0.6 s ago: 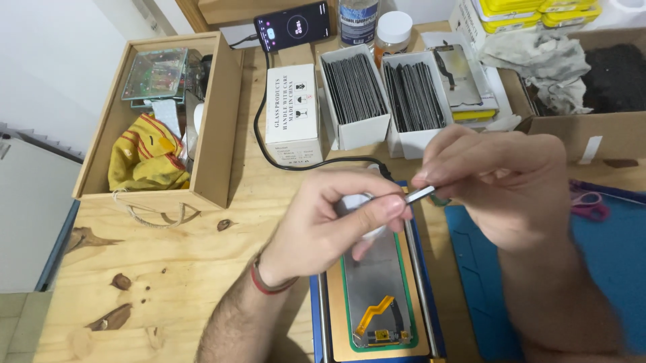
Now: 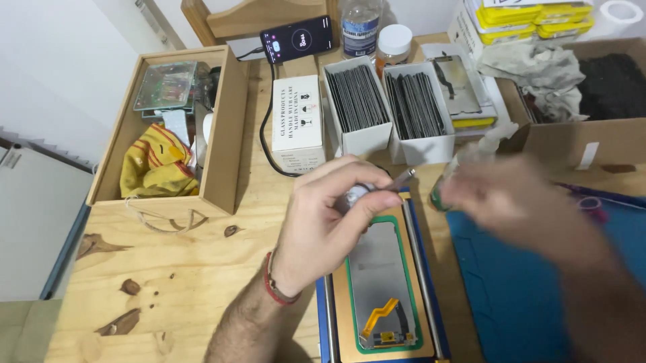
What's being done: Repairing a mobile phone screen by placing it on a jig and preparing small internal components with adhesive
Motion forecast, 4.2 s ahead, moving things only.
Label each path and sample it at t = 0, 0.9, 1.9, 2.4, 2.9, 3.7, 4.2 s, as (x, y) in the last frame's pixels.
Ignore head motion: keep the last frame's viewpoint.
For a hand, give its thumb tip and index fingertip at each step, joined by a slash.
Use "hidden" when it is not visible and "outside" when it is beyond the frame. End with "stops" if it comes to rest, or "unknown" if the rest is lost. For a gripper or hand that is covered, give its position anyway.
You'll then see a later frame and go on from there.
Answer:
small clear wire spool: (357, 199) (386, 197) (402, 204) (384, 198) (360, 198) (354, 168) (368, 171)
thin metal rod tool: (401, 180) hidden hidden (496, 192) (500, 183) (521, 161) (523, 166)
left hand: (396, 197)/(392, 193) (408, 203)/(383, 126) (426, 223)/(419, 188) (414, 203)/(417, 176) (389, 180)/(396, 188) (365, 163)/(369, 139) (365, 165)/(349, 150)
right hand: (456, 199)/(447, 203) (495, 153)/(480, 134) (431, 187)/(434, 193) (426, 187)/(434, 190) (436, 180)/(441, 187) (464, 159)/(462, 161) (461, 165)/(464, 170)

